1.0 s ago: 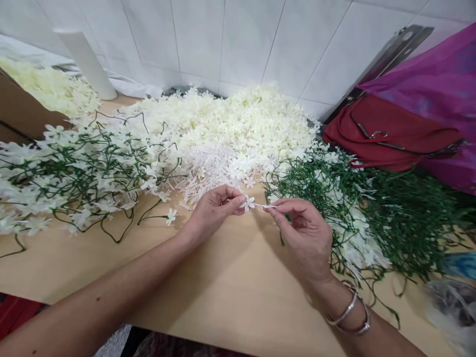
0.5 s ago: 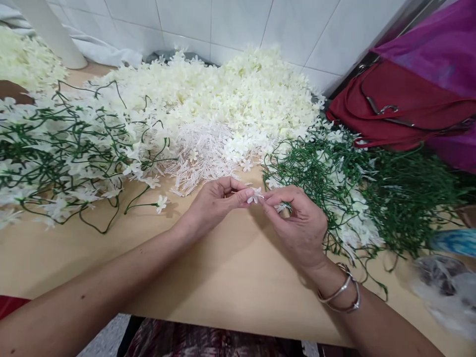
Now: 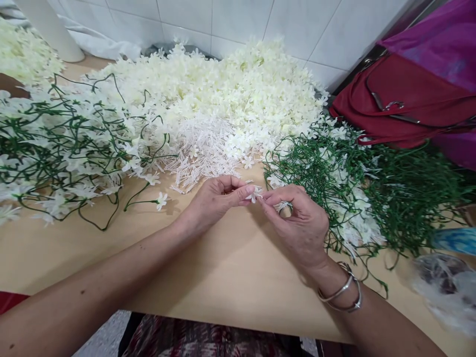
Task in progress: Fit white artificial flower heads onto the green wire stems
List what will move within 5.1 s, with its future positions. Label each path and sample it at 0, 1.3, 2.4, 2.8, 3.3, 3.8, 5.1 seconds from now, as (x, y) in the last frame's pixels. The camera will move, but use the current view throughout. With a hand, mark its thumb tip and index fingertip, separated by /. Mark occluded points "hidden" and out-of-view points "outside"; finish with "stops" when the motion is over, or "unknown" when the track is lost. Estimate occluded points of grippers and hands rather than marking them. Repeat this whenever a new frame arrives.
white artificial flower head: (255, 194) (273, 189) (259, 197) (257, 197) (257, 197) (262, 194) (271, 187)
green wire stem: hidden hidden hidden hidden (266, 163) (245, 181) (246, 173)
green wire stem: hidden hidden hidden hidden hidden (236, 192) (245, 212)
left hand: (260, 188)/(252, 194) (230, 169)/(230, 164) (233, 162)/(236, 170) (253, 159)/(259, 161) (255, 161)/(251, 164) (239, 181)/(234, 189) (237, 172)/(235, 176)
right hand: (262, 199)/(268, 207) (271, 189)/(273, 189) (264, 195)/(260, 197) (262, 197)/(259, 200) (264, 196)/(261, 199) (266, 193)/(264, 192) (275, 187)/(274, 185)

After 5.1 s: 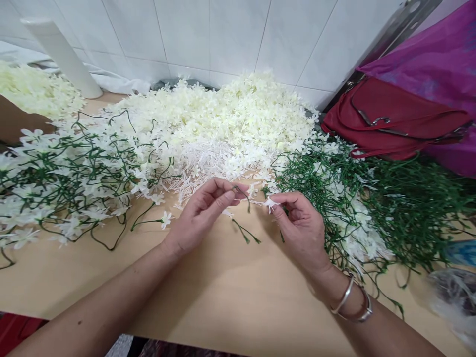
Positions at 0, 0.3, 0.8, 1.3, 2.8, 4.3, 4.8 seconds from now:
white artificial flower head: (269, 203) (269, 204) (257, 218) (250, 231) (259, 224) (257, 215) (251, 219)
green wire stem: (242, 192) (251, 217) (241, 189) (237, 211) (243, 222) (236, 224) (237, 226)
left hand: (234, 192)/(233, 196) (249, 215)/(248, 218) (235, 189)/(234, 194) (250, 213)/(251, 211) (250, 218)/(248, 221) (253, 214)/(249, 221) (252, 212)/(244, 214)
right hand: (272, 204)/(272, 201) (271, 204)/(271, 202) (260, 215)/(258, 215) (253, 228)/(251, 227) (258, 224)/(259, 223) (255, 217)/(259, 216) (249, 219)/(250, 211)

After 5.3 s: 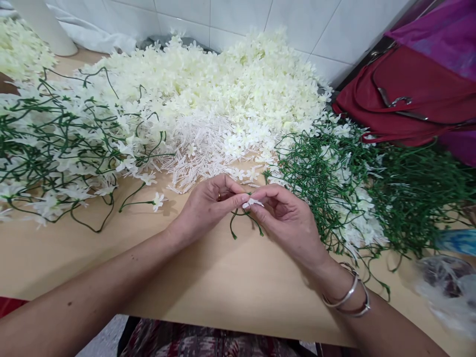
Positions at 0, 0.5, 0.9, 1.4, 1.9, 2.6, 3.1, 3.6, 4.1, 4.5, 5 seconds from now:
white artificial flower head: (250, 203) (261, 198) (258, 202) (256, 198) (253, 193) (255, 196) (255, 198) (249, 195) (254, 197) (254, 201) (250, 203)
left hand: (254, 198)/(244, 199) (253, 193)/(246, 195) (253, 198)/(249, 201) (251, 196)/(247, 201) (249, 192)/(245, 198) (251, 194)/(250, 196) (250, 197)/(249, 202) (249, 193)/(248, 199) (249, 195)/(250, 197) (248, 196)/(244, 211) (248, 198)/(242, 214)
right hand: (250, 206)/(252, 201) (260, 198)/(264, 198) (256, 199)/(260, 201) (256, 196)/(260, 199) (253, 190)/(257, 194) (258, 193)/(262, 196) (254, 196)/(257, 199) (251, 195)/(255, 196) (256, 195)/(257, 194) (255, 198)/(257, 201) (251, 200)/(254, 201)

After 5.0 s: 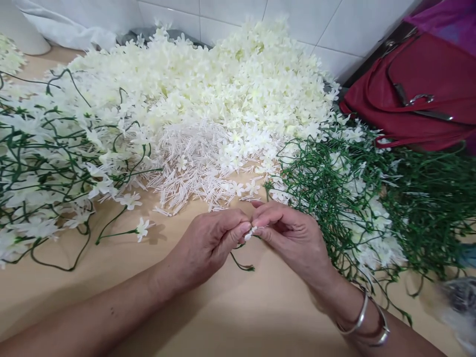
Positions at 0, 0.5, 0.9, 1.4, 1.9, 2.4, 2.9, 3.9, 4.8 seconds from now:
white artificial flower head: (250, 233) (215, 190) (231, 276) (226, 283) (226, 283) (226, 283) (226, 283) (226, 283) (228, 291)
green wire stem: (238, 241) (205, 232) (195, 274) (197, 266) (197, 266) (197, 266) (197, 266) (197, 266) (195, 285)
green wire stem: (234, 258) (234, 258) (234, 258) (234, 258) (234, 258) (234, 258) (234, 258) (234, 258) (243, 230)
white artificial flower head: hidden (246, 196) (246, 196) (245, 199) (242, 203) (257, 224) (254, 230) (272, 215) (251, 227)
left hand: (248, 226)/(241, 245) (211, 184)/(216, 210) (234, 265)/(225, 271) (234, 199)/(240, 193) (239, 198)/(235, 198) (260, 222)/(252, 229) (253, 223)/(247, 228) (191, 243)/(214, 241) (210, 238)/(209, 243)
right hand: (252, 228)/(255, 232) (273, 209)/(267, 201) (265, 212)/(257, 222) (269, 207)/(261, 206) (268, 213)/(265, 213) (259, 228)/(259, 227) (258, 232)/(253, 223) (275, 212)/(275, 214) (257, 226)/(255, 229)

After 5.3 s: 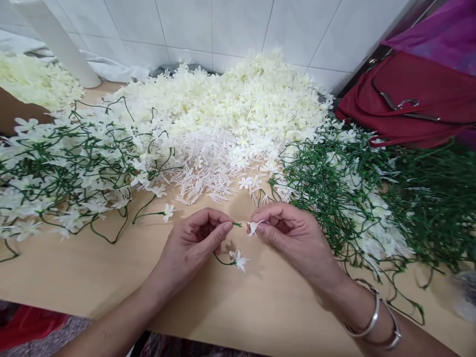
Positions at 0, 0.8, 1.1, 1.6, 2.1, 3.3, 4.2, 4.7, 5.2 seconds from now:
white artificial flower head: (239, 260) (244, 261) (245, 262) (248, 259) (246, 262) (241, 247) (213, 245) (155, 218) hidden
green wire stem: (218, 252) (222, 255) (221, 258) (225, 257) (224, 257) (219, 251) (191, 259) (135, 221) hidden
white artificial flower head: (254, 228) (245, 234) (244, 236) (245, 231) (246, 235) (232, 217) (198, 225) (149, 199) hidden
left hand: (232, 223)/(231, 229) (238, 230)/(235, 240) (237, 232)/(236, 243) (237, 230)/(237, 239) (238, 233)/(237, 242) (225, 220)/(222, 225) (184, 237)/(190, 223) (126, 213)/(145, 198) (202, 207)/(216, 199)
right hand: (253, 224)/(254, 223) (243, 229)/(248, 231) (240, 231)/(245, 233) (242, 226)/(243, 226) (243, 231)/(246, 231) (248, 217)/(249, 223) (273, 193)/(270, 195) (273, 195)/(271, 203) (301, 180)/(298, 187)

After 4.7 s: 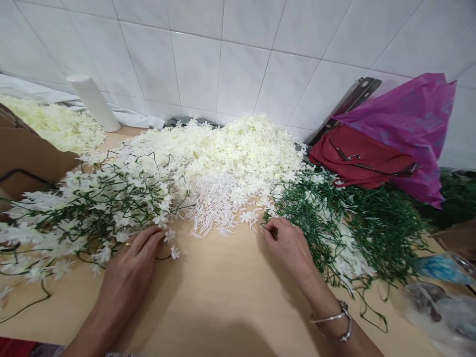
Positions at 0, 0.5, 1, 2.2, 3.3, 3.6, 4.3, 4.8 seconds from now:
white artificial flower head: (248, 217) (248, 217) (248, 217) (256, 224) (261, 227) (282, 217) (292, 217) (292, 215)
left hand: (152, 249)/(165, 234) (221, 244)/(231, 238) (242, 217)/(248, 211) (255, 225)/(252, 225) (255, 229)/(259, 227) (243, 214)/(246, 207) (254, 225)/(253, 224) (240, 206)/(241, 202)
right hand: (269, 228)/(268, 236) (289, 218)/(287, 223) (269, 225)/(267, 231) (264, 226)/(267, 227) (266, 224)/(267, 228) (284, 215)/(287, 220) (296, 214)/(299, 217) (297, 214)/(300, 216)

